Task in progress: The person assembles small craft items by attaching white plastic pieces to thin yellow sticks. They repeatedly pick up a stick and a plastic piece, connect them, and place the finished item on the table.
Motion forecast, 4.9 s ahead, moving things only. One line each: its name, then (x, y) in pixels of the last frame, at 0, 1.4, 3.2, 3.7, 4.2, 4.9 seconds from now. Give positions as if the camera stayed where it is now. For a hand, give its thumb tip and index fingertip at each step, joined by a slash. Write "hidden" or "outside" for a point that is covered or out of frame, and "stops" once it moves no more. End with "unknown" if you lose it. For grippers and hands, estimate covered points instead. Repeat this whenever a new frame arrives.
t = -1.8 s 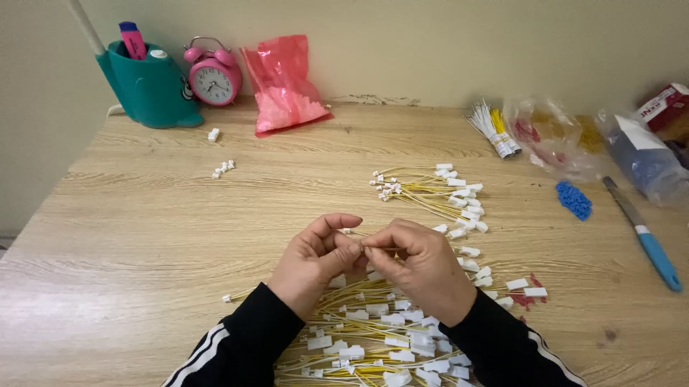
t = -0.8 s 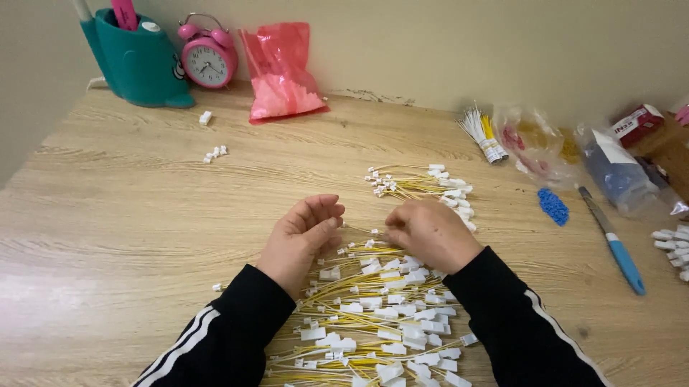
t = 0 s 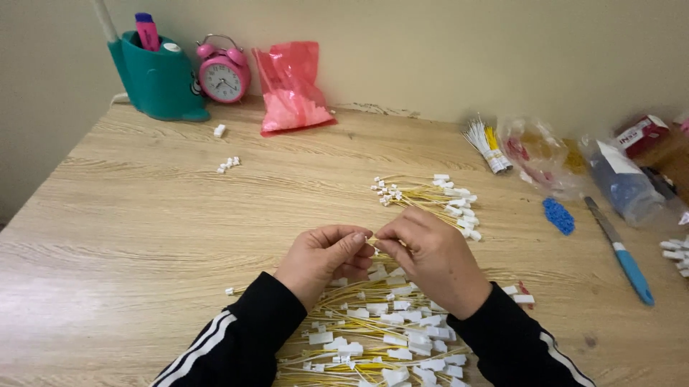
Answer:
yellow wire with white connectors: (379, 243) (405, 246) hidden hidden hidden (377, 259)
left hand: (363, 237)/(370, 235) (342, 244)/(345, 228) (339, 244)/(337, 236) unknown
right hand: (378, 240)/(380, 243) (537, 346)/(527, 345) (363, 236)/(366, 253) unknown

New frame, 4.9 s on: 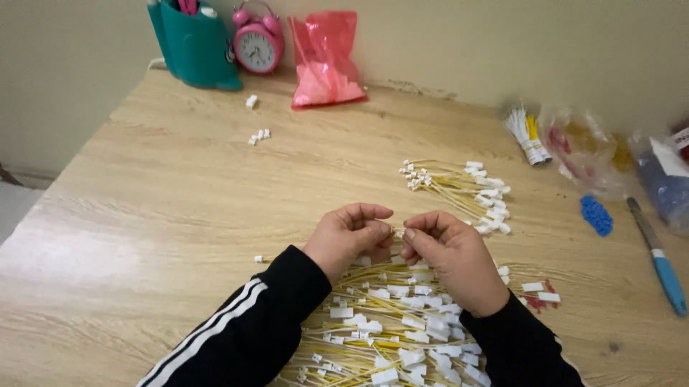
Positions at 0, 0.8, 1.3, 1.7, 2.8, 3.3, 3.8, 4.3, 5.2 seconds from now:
yellow wire with white connectors: (401, 232) (407, 235) (408, 231) (407, 232) (402, 235) (401, 237) (402, 237) (403, 239) (454, 187)
right hand: (405, 233)/(406, 228) (419, 234)/(416, 235) (421, 231)/(414, 227) (420, 229)/(412, 228) (401, 234)/(398, 229) (400, 236)/(396, 230) (408, 237)/(397, 232) (402, 239)/(395, 231) (456, 211)/(447, 203)

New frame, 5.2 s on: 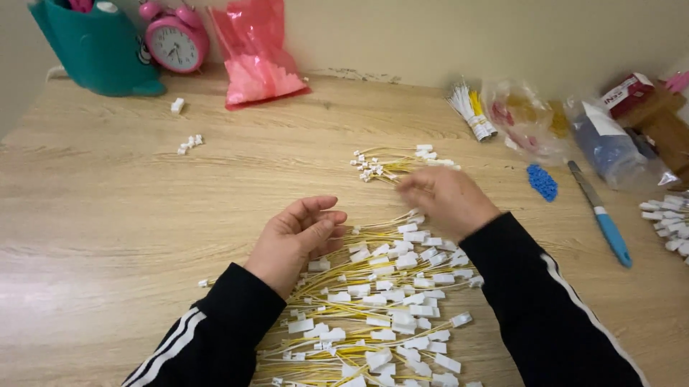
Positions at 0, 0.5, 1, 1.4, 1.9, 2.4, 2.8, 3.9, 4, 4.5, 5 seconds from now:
yellow wire with white connectors: (384, 225) (389, 219) (381, 225) (382, 229) (382, 225) (381, 226) (383, 234) (363, 229) (361, 231) (353, 231) (354, 234)
left hand: (333, 225)/(334, 202) (335, 221)/(336, 203) (343, 223)/(349, 213) (348, 238)/(349, 225) (333, 233)/(338, 229) (332, 232)/(338, 225) (341, 232)/(343, 224) (346, 231)/(346, 216) (345, 230)/(345, 215) (345, 231)/(344, 214) (339, 231)/(342, 214)
right hand: (407, 198)/(399, 191) (399, 215)/(399, 221) (389, 225)/(388, 234) (394, 227)/(395, 234) (529, 269)/(512, 264) (492, 304)/(490, 302) (499, 302)/(500, 307) (355, 230)/(350, 226) (359, 230)/(347, 215) (353, 235)/(340, 216) (352, 237)/(349, 233)

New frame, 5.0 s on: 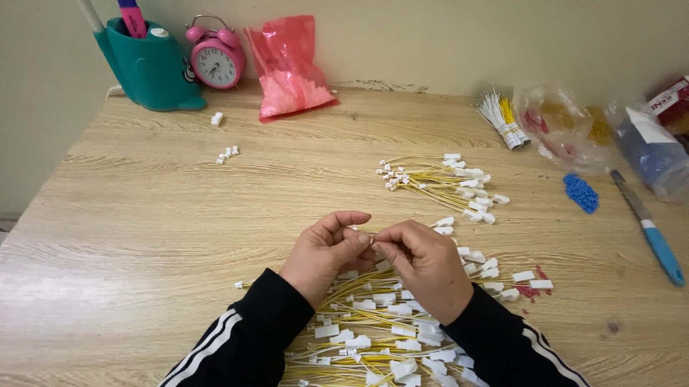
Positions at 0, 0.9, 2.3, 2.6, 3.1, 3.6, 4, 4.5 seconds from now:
yellow wire with white connectors: (380, 242) (379, 242) (383, 235) (398, 218) hidden hidden hidden hidden
left hand: (365, 239)/(368, 222) (364, 236)/(365, 217) (366, 231)/(365, 206) (361, 226)/(359, 201) (358, 227)/(354, 199) (357, 224)/(354, 196) (361, 223)/(365, 204) (364, 229)/(368, 217)
right hand: (378, 246)/(375, 241) (378, 245)/(370, 239) (382, 235)/(372, 228) (390, 215)/(385, 209) (414, 215)/(409, 209) (417, 233)/(420, 234) (435, 225)/(434, 231) (433, 239)/(431, 252)

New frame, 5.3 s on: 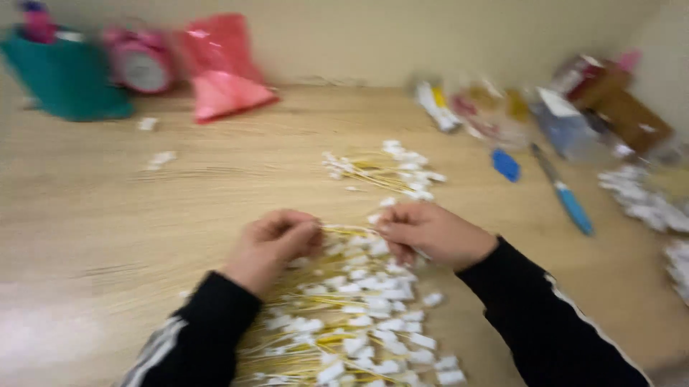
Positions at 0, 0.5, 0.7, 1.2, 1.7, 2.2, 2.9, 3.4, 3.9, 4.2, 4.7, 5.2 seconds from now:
yellow wire with white connectors: (364, 229) (346, 229) (347, 231) (351, 229) (334, 226) (328, 221) (325, 225) (324, 225) (323, 227) (324, 227) (326, 222) (330, 212)
left hand: (315, 227)/(316, 223) (299, 222)/(305, 214) (299, 222)/(304, 217) (307, 223)/(311, 218) (315, 220)/(317, 215) (314, 220)/(309, 208) (315, 224)/(307, 205) (313, 222)/(304, 201) (312, 222)/(304, 204) (312, 222)/(304, 202) (313, 221)/(306, 200) (311, 216)/(306, 194)
right hand: (380, 229)/(388, 244) (477, 270)/(474, 271) (467, 273)/(466, 273) (450, 266)/(457, 268) (340, 225)/(333, 225) (323, 221)/(310, 217) (319, 223)/(317, 217) (318, 224)/(315, 222) (315, 223)/(308, 223) (314, 226)/(308, 225) (313, 225)/(308, 221) (329, 212)/(320, 208)

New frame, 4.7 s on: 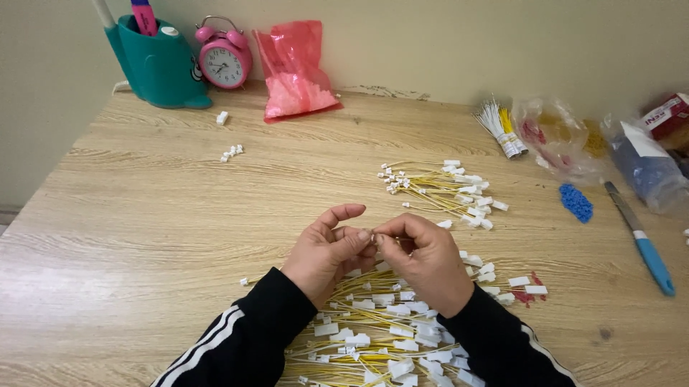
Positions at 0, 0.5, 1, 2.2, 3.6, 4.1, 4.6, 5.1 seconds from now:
yellow wire with white connectors: hidden hidden (408, 236) (408, 242) (404, 249) (404, 251) (411, 252) (412, 251)
left hand: (369, 235)/(362, 213) (368, 230)/(363, 207) (360, 228)/(355, 204) (368, 236)/(377, 224) (362, 239)/(366, 237) (360, 241)/(367, 237) (367, 243)/(371, 239) (373, 243)/(375, 240)
right hand: (372, 240)/(366, 235) (389, 230)/(380, 225) (423, 215)/(421, 209) (444, 253)/(446, 257) (561, 309)/(539, 298) (531, 312)/(531, 307) (543, 309)/(535, 308) (434, 264)/(440, 280)

